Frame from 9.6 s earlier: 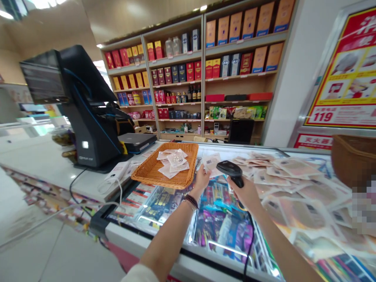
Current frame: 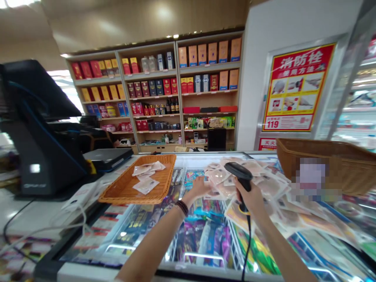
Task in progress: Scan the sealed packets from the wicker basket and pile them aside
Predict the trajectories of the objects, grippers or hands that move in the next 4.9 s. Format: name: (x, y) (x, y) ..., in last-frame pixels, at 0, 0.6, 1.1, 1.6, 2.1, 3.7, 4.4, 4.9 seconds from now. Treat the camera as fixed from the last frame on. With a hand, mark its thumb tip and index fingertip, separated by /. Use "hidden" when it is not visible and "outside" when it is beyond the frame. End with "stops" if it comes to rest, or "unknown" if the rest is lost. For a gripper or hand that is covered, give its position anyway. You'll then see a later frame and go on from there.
black handheld barcode scanner: (240, 173) (177, 174) (182, 178) (198, 177) (206, 178) (250, 176) (238, 175) (198, 169)
small white sealed packet: (146, 186) (146, 186) (146, 182) (167, 166) (182, 178) (210, 156) (216, 174) hidden
left hand: (210, 188)/(207, 178) (148, 187)/(140, 180) (149, 187)/(144, 179) (174, 169)/(170, 164) (188, 181)/(182, 178) (213, 161)/(208, 156) (209, 177)/(214, 174) (154, 170)/(152, 164)
right hand: (233, 178)/(238, 190) (170, 180)/(176, 186) (176, 183)/(181, 190) (191, 181)/(198, 190) (201, 184)/(207, 193) (243, 181)/(249, 193) (233, 181)/(238, 192) (192, 174)/(198, 183)

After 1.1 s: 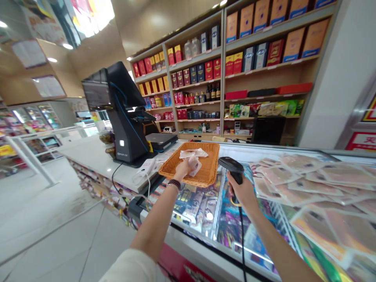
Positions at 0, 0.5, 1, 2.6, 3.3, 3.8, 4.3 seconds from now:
black handheld barcode scanner: (233, 168) (255, 170) (264, 174) (353, 185) (325, 180) (254, 162) (246, 166)
small white sealed packet: (193, 164) (219, 153) (232, 167) (272, 149) (280, 171) hidden hidden
left hand: (193, 170)/(189, 162) (221, 157)/(216, 151) (236, 172)/(227, 168) (272, 155)/(264, 149) (264, 173)/(271, 170) (198, 155)/(196, 149) (190, 157)/(191, 153)
right hand: (226, 172)/(230, 180) (246, 173)/(252, 185) (257, 179)/(264, 191) (338, 189)/(346, 209) (314, 185)/(321, 202) (247, 166)/(253, 177) (239, 171)/(243, 182)

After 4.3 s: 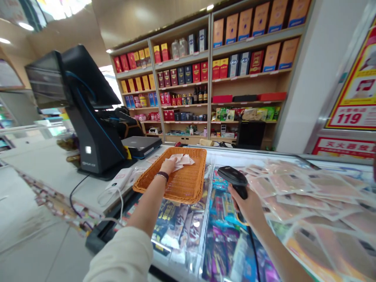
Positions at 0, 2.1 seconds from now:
black handheld barcode scanner: (235, 179) (258, 181)
small white sealed packet: (175, 162) (222, 160)
left hand: (175, 165)/(176, 160) (223, 166)/(220, 164)
right hand: (228, 185)/(233, 197) (250, 186)/(255, 199)

